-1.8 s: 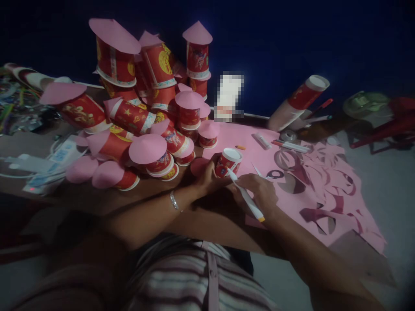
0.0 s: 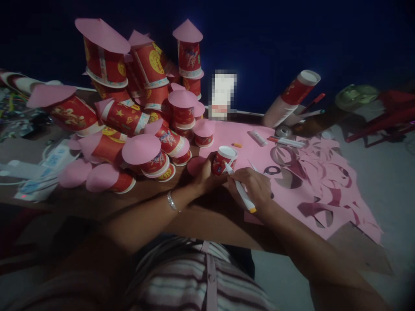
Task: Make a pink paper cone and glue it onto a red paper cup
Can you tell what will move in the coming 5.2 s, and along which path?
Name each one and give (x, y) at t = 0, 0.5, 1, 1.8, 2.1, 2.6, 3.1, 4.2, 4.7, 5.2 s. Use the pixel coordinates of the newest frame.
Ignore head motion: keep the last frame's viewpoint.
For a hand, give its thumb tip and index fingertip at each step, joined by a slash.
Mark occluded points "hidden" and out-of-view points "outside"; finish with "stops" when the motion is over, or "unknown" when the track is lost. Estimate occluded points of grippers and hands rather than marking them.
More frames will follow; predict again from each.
white marker with orange end: (241, 190) (248, 187) (248, 186) (252, 184) (250, 185) (250, 191) (235, 193) stops
right hand: (230, 178)/(229, 178) (237, 173)/(237, 174) (238, 173)/(238, 173) (239, 171)/(240, 171) (238, 173)/(238, 175) (237, 177)/(238, 179) (226, 180)/(225, 182) stops

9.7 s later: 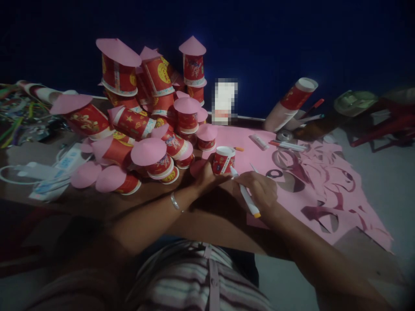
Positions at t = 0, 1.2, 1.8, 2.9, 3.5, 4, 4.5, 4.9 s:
white marker with orange end: (245, 194) (241, 194) (245, 197) (241, 183) (244, 179) (243, 178) (255, 181) (267, 170)
right hand: (234, 182)/(235, 182) (233, 182)/(231, 184) (235, 183)/(235, 184) (233, 182)/(229, 180) (232, 178)/(231, 174) (233, 179)/(231, 178) (240, 176)/(237, 173) (258, 163)/(254, 159)

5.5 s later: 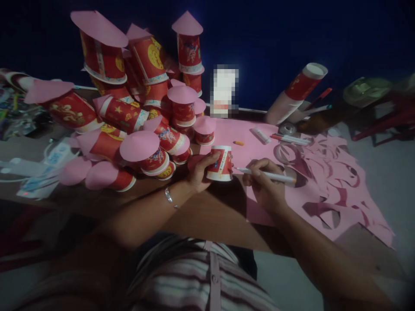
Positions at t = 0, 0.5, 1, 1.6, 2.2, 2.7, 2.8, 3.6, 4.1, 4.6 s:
white marker with orange end: (266, 175) (256, 205) (255, 201) (253, 200) (254, 200) (253, 200) (253, 201) (252, 206) (248, 206) (247, 205)
left hand: (219, 153)/(229, 154) (218, 156)/(229, 152) (221, 159)/(230, 155) (221, 159)/(232, 156) (221, 159)/(232, 157) (222, 160)/(231, 157) (222, 160)/(231, 157) (228, 163)/(227, 155) stops
right hand: (252, 170)/(255, 174) (238, 192)/(238, 192) (236, 189)/(238, 188) (234, 189)/(236, 190) (236, 187)/(237, 189) (235, 186)/(236, 187) (236, 188)/(237, 188) (236, 190)/(235, 195) (234, 189)/(233, 195) (233, 188)/(232, 196)

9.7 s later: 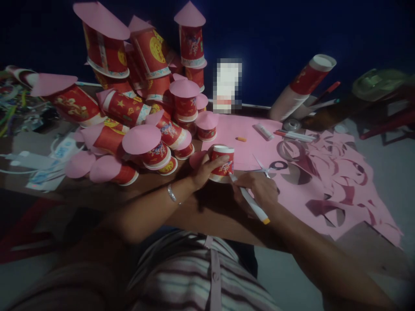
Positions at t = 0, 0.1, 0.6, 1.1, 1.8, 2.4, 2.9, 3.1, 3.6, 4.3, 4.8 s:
left hand: (229, 157)/(226, 156) (230, 157)/(226, 156) (230, 157)/(229, 152) (222, 152)/(227, 148) (227, 156)/(228, 153) (227, 155)/(228, 151) (227, 156)/(228, 153) (227, 157)/(228, 151) (223, 154)/(228, 147) (227, 157)/(228, 150) (227, 157)/(228, 150)

